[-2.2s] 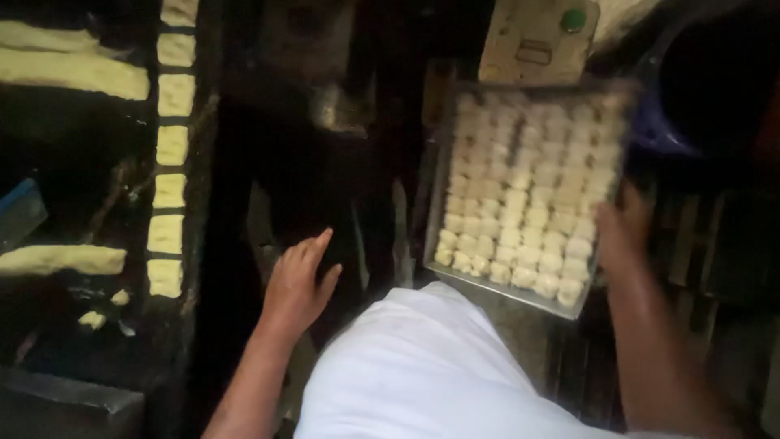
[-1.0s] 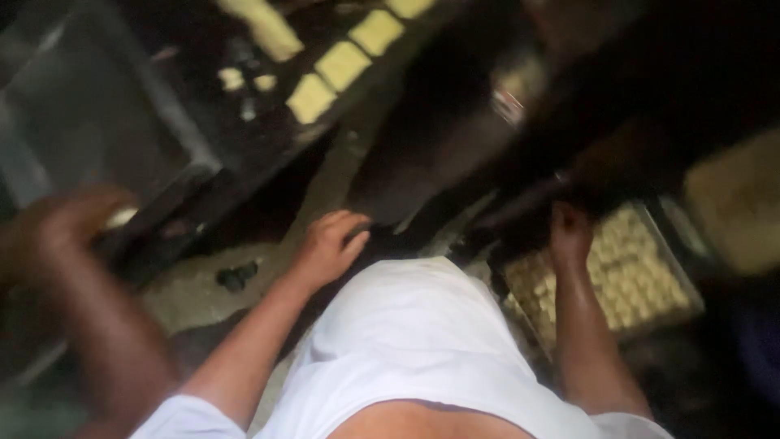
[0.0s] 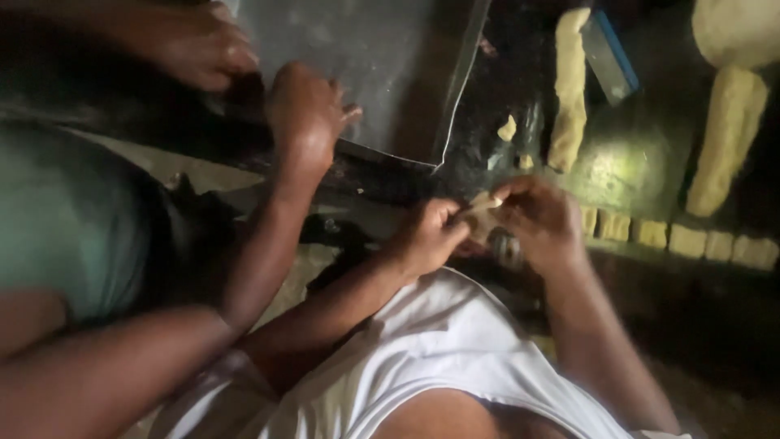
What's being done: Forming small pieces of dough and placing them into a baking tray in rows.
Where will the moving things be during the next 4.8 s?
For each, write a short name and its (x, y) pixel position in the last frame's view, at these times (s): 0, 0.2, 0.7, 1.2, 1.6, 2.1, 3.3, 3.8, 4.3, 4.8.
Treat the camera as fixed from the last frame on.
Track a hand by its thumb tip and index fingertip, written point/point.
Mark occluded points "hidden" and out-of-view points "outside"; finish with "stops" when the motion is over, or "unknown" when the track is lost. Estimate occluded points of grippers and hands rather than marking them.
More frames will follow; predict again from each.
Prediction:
small dough piece: (483, 213) (487, 202) (551, 222) (561, 191) (507, 185) (467, 160) (501, 192) (472, 204) (413, 151) (414, 162)
left hand: (471, 227)/(478, 232) (482, 202)/(497, 210) (560, 228)/(564, 223) (590, 228)/(589, 191) (525, 196)/(528, 196) (479, 166)/(483, 151) (509, 170)/(509, 124) (375, 130)/(374, 98) (407, 153)/(405, 139) (428, 152)/(425, 151)
right hand: (492, 219)/(494, 200) (494, 237)/(506, 215) (558, 229)/(564, 222) (572, 200)/(585, 185) (524, 216)/(540, 187) (517, 187)/(520, 180) (517, 182)/(511, 179) (480, 207)/(472, 194) (506, 120)/(502, 108) (634, 188)/(628, 181)

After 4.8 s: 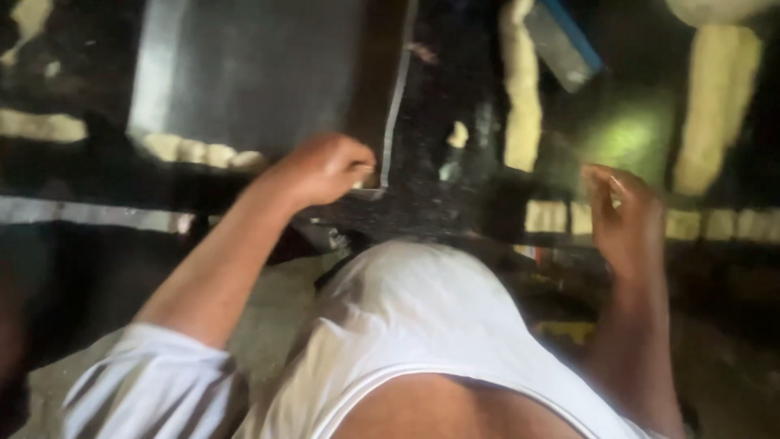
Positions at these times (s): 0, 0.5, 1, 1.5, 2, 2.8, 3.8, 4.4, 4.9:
small dough piece: (546, 217) (489, 236) (426, 184) (444, 178) (502, 196) (475, 202) (434, 202) (370, 157) (363, 147)
left hand: (369, 172)/(370, 169) (483, 246)/(481, 198) (410, 189)/(415, 172) (435, 168)/(454, 164) (500, 215)/(488, 211) (479, 224)/(454, 175) (409, 175)/(383, 123) (315, 154)/(305, 129) (368, 154)/(369, 137)
right hand: (594, 178)/(588, 170) (509, 224)/(508, 212) (447, 191)/(447, 189) (443, 205)/(458, 191) (519, 198)/(517, 186) (481, 183)/(488, 168) (444, 190)/(444, 175) (365, 172)/(376, 152) (476, 178)/(473, 168)

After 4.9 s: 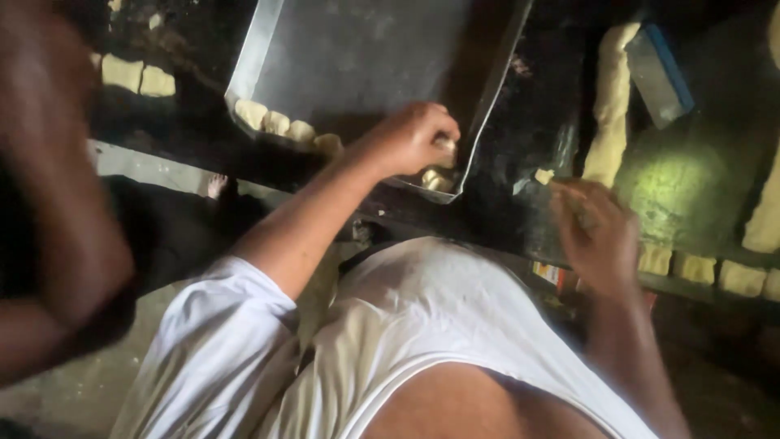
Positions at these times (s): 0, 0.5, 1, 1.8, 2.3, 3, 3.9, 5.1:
small dough piece: (445, 148) (442, 156) (440, 163) stops
small dough piece: (654, 259) (654, 259) (613, 255) (561, 223) (572, 222) (558, 210) (599, 222) (446, 132)
left hand: (450, 155)/(455, 138) (455, 152)/(450, 161) (593, 258)/(591, 230) (565, 232)/(564, 224) (578, 243)/(578, 231) (558, 210)/(571, 184) (602, 231)/(608, 218) (420, 127)/(417, 105)
right hand: (559, 197)/(557, 186) (712, 238)/(712, 222) (630, 266)/(638, 260) outside (581, 227)/(588, 219) (558, 240)/(565, 231) (601, 250)/(612, 245) (462, 135)/(456, 119)

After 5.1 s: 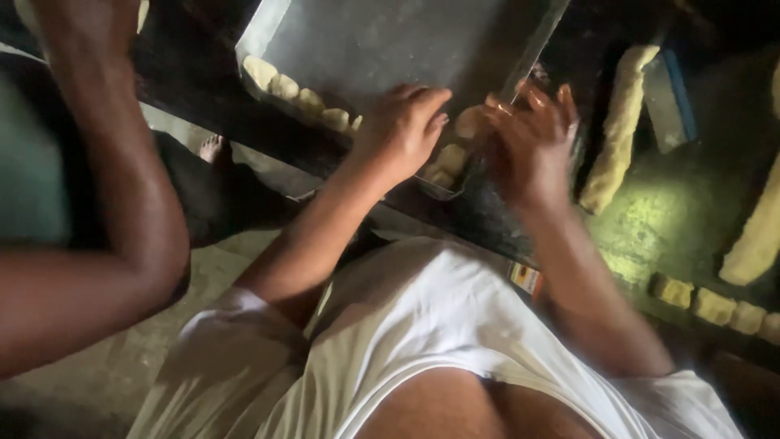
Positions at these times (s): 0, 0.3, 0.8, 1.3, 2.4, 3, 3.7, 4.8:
small dough piece: (673, 291) (673, 291) (673, 291) (663, 288) (544, 211) (600, 240) (588, 227) (587, 214)
left hand: (444, 114)/(445, 91) (476, 123)/(477, 101) (475, 120)/(475, 113) (553, 169)/(556, 157) (543, 216)/(551, 202) (596, 253)/(603, 241) (592, 223)/(598, 205) (583, 213)/(586, 192)
right hand: (485, 129)/(484, 111) (555, 177)/(553, 166) (690, 267)/(684, 266) (664, 307)/(672, 299) outside (603, 241)/(616, 228) (591, 247)/(604, 240) (590, 280)/(592, 268)

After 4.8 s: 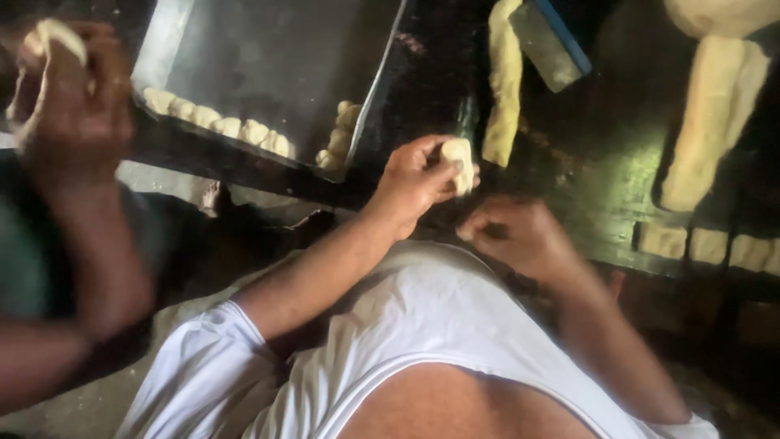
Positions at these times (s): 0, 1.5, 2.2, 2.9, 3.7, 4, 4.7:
small dough piece: (457, 163) (379, 158) (363, 89) (353, 84) stops
small dough piece: (663, 240) (663, 240) (663, 240) (540, 245) (508, 202) (446, 180) (424, 177)
left hand: (458, 164)/(463, 145) (295, 97)/(286, 67) (362, 81)/(366, 70) (519, 239)/(531, 199) (512, 217)/(502, 211) (441, 186)/(425, 187) (422, 179)/(438, 165)
right hand: (482, 228)/(477, 215) (386, 160)/(390, 134) (474, 171)/(470, 160) (554, 249)/(565, 237) (524, 201)/(523, 182) (544, 264)/(539, 261) (422, 217)/(428, 183)

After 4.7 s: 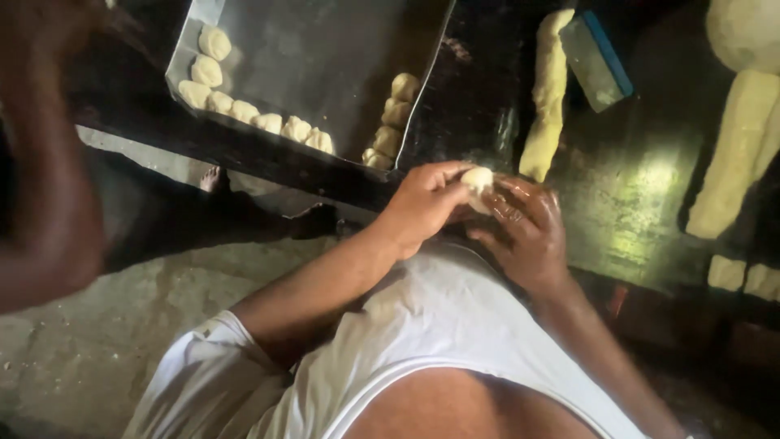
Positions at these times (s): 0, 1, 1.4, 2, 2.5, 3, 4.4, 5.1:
small dough piece: (478, 187) (445, 152) (393, 32) (417, 54) stops
small dough piece: (726, 273) (726, 273) (726, 273) (726, 273) (722, 270) (455, 143) (512, 172) (543, 185)
left hand: (474, 189)/(490, 175) (374, 106)/(365, 59) (378, 61)/(368, 27) (423, 49)/(423, 40) (502, 95)/(508, 79) (457, 155)/(458, 149) (502, 184)/(508, 176) (543, 187)/(557, 180)
right hand: (473, 227)/(486, 194) (446, 155)/(453, 131) (416, 42)/(416, 30) (550, 199)/(550, 188) (728, 282)/(752, 275) (504, 199)/(509, 184) (523, 159)/(525, 141) (533, 222)/(561, 194)

